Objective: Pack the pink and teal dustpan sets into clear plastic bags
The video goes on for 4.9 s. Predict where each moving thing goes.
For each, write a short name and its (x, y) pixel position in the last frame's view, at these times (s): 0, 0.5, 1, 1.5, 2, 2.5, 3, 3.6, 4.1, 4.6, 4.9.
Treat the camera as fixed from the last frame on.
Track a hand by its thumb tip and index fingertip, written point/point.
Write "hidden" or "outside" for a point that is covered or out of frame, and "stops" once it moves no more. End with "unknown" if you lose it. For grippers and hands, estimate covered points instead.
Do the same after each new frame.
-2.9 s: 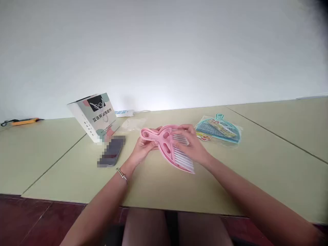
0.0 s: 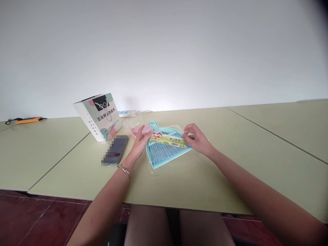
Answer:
teal dustpan: (166, 146) (160, 138) (208, 112) (179, 130) (170, 148) (148, 132) (152, 146) (165, 161) (162, 163) (160, 159) (160, 159)
teal brush with blue bristles: (165, 143) (158, 136) (205, 109) (175, 128) (170, 146) (188, 130) (189, 131) (180, 140) (172, 148) (169, 151) (167, 155)
colorful label card with white back: (168, 140) (161, 130) (201, 133) stops
clear plastic bag: (169, 147) (160, 139) (140, 126) (142, 128) stops
left hand: (152, 131)/(147, 126) (146, 130)/(142, 137) (130, 128)/(128, 132) (153, 133)/(153, 126) (158, 139)/(157, 131) (142, 129)/(133, 122) (140, 125)/(144, 121) (155, 134)/(159, 133) stops
right hand: (182, 135)/(185, 132) (173, 138)/(176, 143) (215, 119)/(219, 122) (193, 127)/(198, 128) (176, 140)/(176, 133) (185, 132)/(189, 127) (187, 131)/(190, 130) (186, 134)/(185, 134) (177, 141)/(173, 141) (174, 146)/(168, 146) (173, 148)/(165, 148)

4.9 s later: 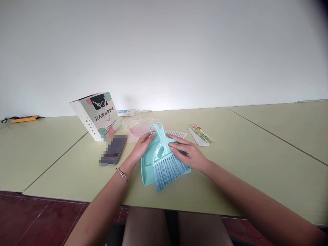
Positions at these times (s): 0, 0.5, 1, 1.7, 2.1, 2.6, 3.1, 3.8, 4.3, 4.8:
teal dustpan: (159, 160) (161, 159) (164, 159) (164, 155) (166, 156) (165, 155) (165, 154) (163, 152) (161, 141) (187, 131)
teal brush with blue bristles: (167, 156) (162, 152) (162, 153) (163, 150) (164, 149) (164, 148) (163, 147) (161, 145) (157, 135) (182, 126)
colorful label card with white back: (201, 134) (201, 134) (201, 134) (201, 134) (199, 132) (197, 131) (195, 123) (163, 157) (160, 142) (192, 126)
left hand: (155, 134)/(158, 133) (157, 134)/(159, 134) (160, 138)/(160, 136) (160, 139)/(160, 137) (160, 141)/(160, 139) (160, 140)/(160, 139) (159, 140)/(159, 139) (164, 150)/(160, 139) (159, 141)/(152, 132) (157, 142)/(154, 134)
right hand: (172, 149)/(165, 149) (168, 150)/(163, 146) (169, 148)/(167, 143) (169, 144)/(168, 142) (201, 138)/(205, 137) (207, 140)/(205, 141) (192, 130)/(191, 130) (176, 151)/(169, 154) (177, 137)/(183, 124) (194, 128)/(192, 126)

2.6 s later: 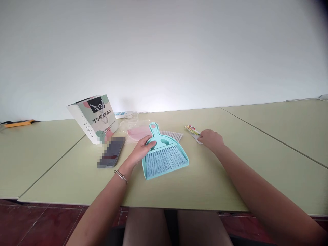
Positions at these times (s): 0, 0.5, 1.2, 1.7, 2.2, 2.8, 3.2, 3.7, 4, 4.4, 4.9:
teal dustpan: (163, 155) (163, 154) (161, 153) (159, 142) (183, 131) (183, 135) (183, 142) (178, 139) (167, 145) (168, 144) (171, 140)
teal brush with blue bristles: (162, 149) (161, 148) (159, 145) (155, 136) (178, 127) (177, 133) (177, 140) (173, 137) (163, 139) (164, 140) (167, 136)
colorful label card with white back: (194, 131) (190, 124) (161, 157) (157, 143) (188, 126) (186, 131) (185, 137) (182, 135) (169, 143) (170, 145) (173, 145)
clear plastic bag: (139, 130) (139, 130) (139, 130) (139, 130) (142, 133) (144, 136) (146, 135) (152, 133) (156, 133) (159, 134) (165, 135)
left hand: (158, 141)/(158, 140) (157, 141)/(157, 140) (162, 150)/(158, 140) (157, 141)/(150, 133) (155, 143)/(152, 135) (161, 149)/(155, 140) (152, 144)/(145, 136) (150, 138)/(150, 139) (158, 141)/(160, 138) (160, 142)/(163, 140) (165, 148)/(171, 146)
right hand: (203, 139)/(201, 140) (189, 131)/(187, 130) (174, 151)/(166, 154) (174, 138)/(180, 125) (190, 128)/(188, 126) (188, 130)/(186, 129) (186, 135)/(183, 134) (184, 134)/(181, 133) (171, 140)/(171, 139) (172, 143)/(171, 139) (173, 142)/(174, 138)

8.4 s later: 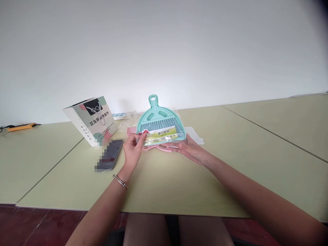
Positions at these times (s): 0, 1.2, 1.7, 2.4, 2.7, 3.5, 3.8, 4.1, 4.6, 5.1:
pink dustpan: (133, 132) (133, 132) (139, 135) (166, 176) (171, 159) (156, 138) (147, 134) (146, 134) (145, 134) (164, 150)
pink brush with white bristles: (165, 148) (165, 148) (165, 148) (165, 148) (165, 148) (165, 148) (169, 143) (169, 144) (172, 143) (167, 147)
teal dustpan: (160, 126) (215, 126) (216, 130) stops
teal brush with blue bristles: (158, 121) (216, 124) (216, 127) stops
colorful label card with white back: (160, 134) (211, 131) (213, 133) stops
clear plastic bag: (160, 126) (215, 126) (216, 131) stops
left hand: (145, 135)/(142, 142) (153, 150)/(155, 146) (141, 142)/(142, 145) (155, 147)/(157, 154) (155, 143)/(153, 130) (143, 136)/(143, 132) (134, 134)/(134, 130) (132, 134)/(132, 131) (130, 132)/(129, 126) (160, 142)/(160, 135)
right hand: (174, 145)/(171, 129) (229, 127)/(231, 130) (223, 123)/(229, 116) (189, 125)/(183, 130) (176, 138)/(177, 141) (172, 144)/(169, 143) (166, 153)/(161, 150) (168, 151)/(165, 150) (178, 135)/(177, 140) (174, 137)/(172, 137)

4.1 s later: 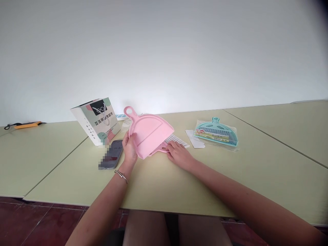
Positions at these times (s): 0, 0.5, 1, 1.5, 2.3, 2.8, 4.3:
pink dustpan: (149, 135) (147, 135) (166, 150) (171, 154) (169, 158) (174, 166) (160, 151)
pink brush with white bristles: (170, 144) (172, 143) (168, 148) (168, 149) (167, 152) (174, 159) (158, 145)
colorful label card with white back: (195, 139) (195, 139) (195, 139) (195, 139) (195, 139) (195, 139) (183, 148)
left hand: (135, 135)/(135, 131) (133, 132)/(132, 127) (162, 143)/(162, 137) (163, 143)/(164, 140) (163, 145)/(163, 146) (169, 149)/(170, 151) (154, 139)/(154, 140)
right hand: (169, 152)/(166, 151) (179, 137)/(178, 141) (175, 139)/(173, 138) (172, 140)/(173, 138) (169, 145)/(176, 146) (169, 141)/(171, 147) (182, 154)/(187, 148)

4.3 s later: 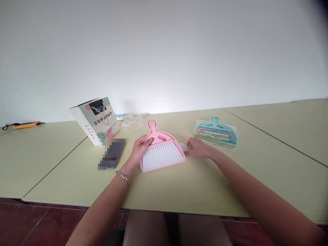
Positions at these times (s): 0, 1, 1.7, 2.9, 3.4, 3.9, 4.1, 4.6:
pink dustpan: (160, 150) (162, 143) (176, 140) (185, 142) (176, 139) (176, 134) (176, 132) (169, 136)
pink brush with white bristles: (159, 144) (161, 141) (174, 136) (182, 141) (173, 135) (174, 130) (174, 128) (167, 133)
colorful label card with white back: (184, 148) (164, 142) (184, 138) (193, 136) (183, 140) (183, 140) (184, 136) (173, 143)
clear plastic bag: (132, 123) (132, 123) (133, 123) (142, 137) (161, 129) (171, 126) (173, 123) (167, 128)
left hand: (154, 139)/(154, 140) (160, 143)/(153, 138) (143, 134)/(142, 133) (159, 140)/(156, 146) (166, 149)/(168, 138) (169, 151)/(172, 141) (161, 140)/(150, 130) (164, 146)/(160, 138)
right hand: (183, 153)/(188, 147) (168, 151)/(164, 147) (181, 136)/(181, 133) (188, 136)/(186, 135) (180, 137)/(179, 134) (182, 135)/(181, 132) (182, 133)/(182, 130) (182, 135)/(185, 137)

